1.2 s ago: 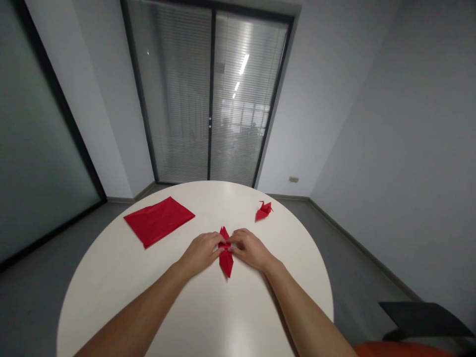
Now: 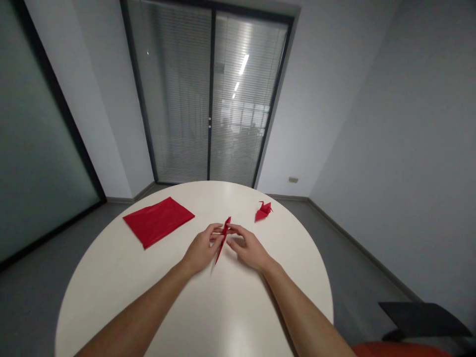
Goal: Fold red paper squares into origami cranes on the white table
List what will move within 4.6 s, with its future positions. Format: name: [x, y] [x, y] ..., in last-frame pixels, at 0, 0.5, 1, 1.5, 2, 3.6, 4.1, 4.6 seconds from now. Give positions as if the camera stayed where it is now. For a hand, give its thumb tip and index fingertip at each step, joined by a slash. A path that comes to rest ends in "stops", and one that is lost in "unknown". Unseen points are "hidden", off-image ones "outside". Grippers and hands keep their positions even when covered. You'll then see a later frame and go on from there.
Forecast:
partly folded red paper crane: [224, 237] [224, 253] [223, 253] [225, 242] [225, 239] stops
left hand: [224, 236]/[225, 227] [218, 237]/[221, 232] [216, 249]/[224, 249] [218, 247]/[223, 247] [220, 241]/[219, 248] [222, 243]/[225, 241] [223, 244]/[227, 241] [222, 244]/[223, 233]
right hand: [229, 241]/[226, 225] [229, 247]/[218, 241] [234, 250]/[222, 247] [230, 250]/[225, 249] [227, 242]/[230, 250] [227, 245]/[220, 237] [226, 246]/[221, 232] unknown

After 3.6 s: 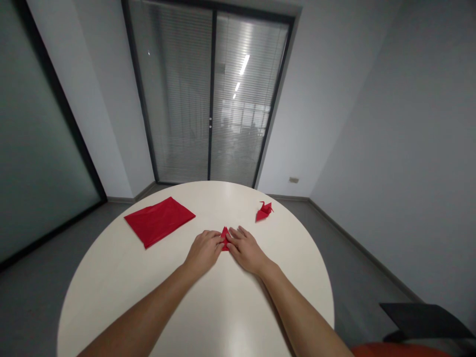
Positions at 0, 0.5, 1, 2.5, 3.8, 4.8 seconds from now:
partly folded red paper crane: [225, 240] [224, 242] [224, 238] [224, 233] stops
left hand: [223, 243]/[226, 242] [224, 244]/[228, 242] [223, 244]/[224, 233] [221, 240]/[222, 239] [227, 238]/[225, 234] [226, 236]/[225, 230]

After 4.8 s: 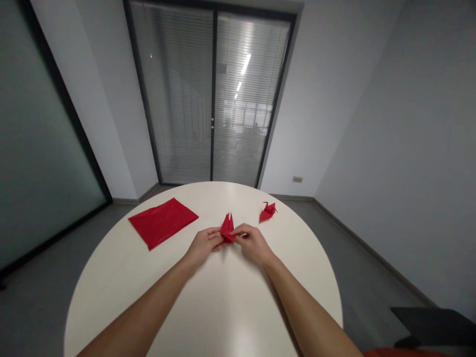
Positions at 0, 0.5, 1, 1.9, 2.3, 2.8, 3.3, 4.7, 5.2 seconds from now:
partly folded red paper crane: [228, 230] [227, 230] [227, 230] [228, 236] [227, 236] [227, 235] [228, 236] [228, 242] [227, 242]
left hand: [228, 236]/[227, 230] [228, 236]/[224, 234] [228, 235]/[225, 234] [229, 236]/[226, 231] [230, 237]/[225, 229] [229, 238]/[225, 230] [229, 235]/[226, 232] [220, 237]/[224, 236] [217, 239]/[225, 240]

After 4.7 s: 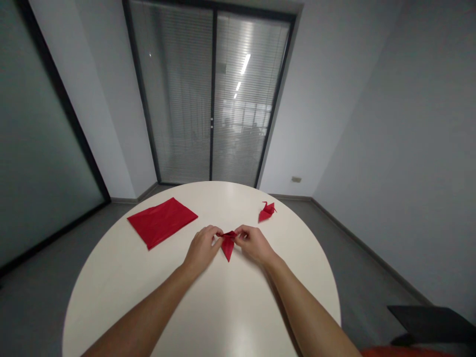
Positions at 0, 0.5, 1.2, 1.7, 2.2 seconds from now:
partly folded red paper crane: [228, 243] [227, 243] [227, 253] stops
left hand: [220, 238]/[224, 237] [217, 240]/[225, 241] [221, 247]/[228, 247] [222, 239]/[222, 246] [222, 242]/[222, 238]
right hand: [235, 239]/[232, 237] [236, 241]/[231, 240] [236, 250]/[230, 251] [233, 241]/[234, 248] [233, 245]/[226, 245]

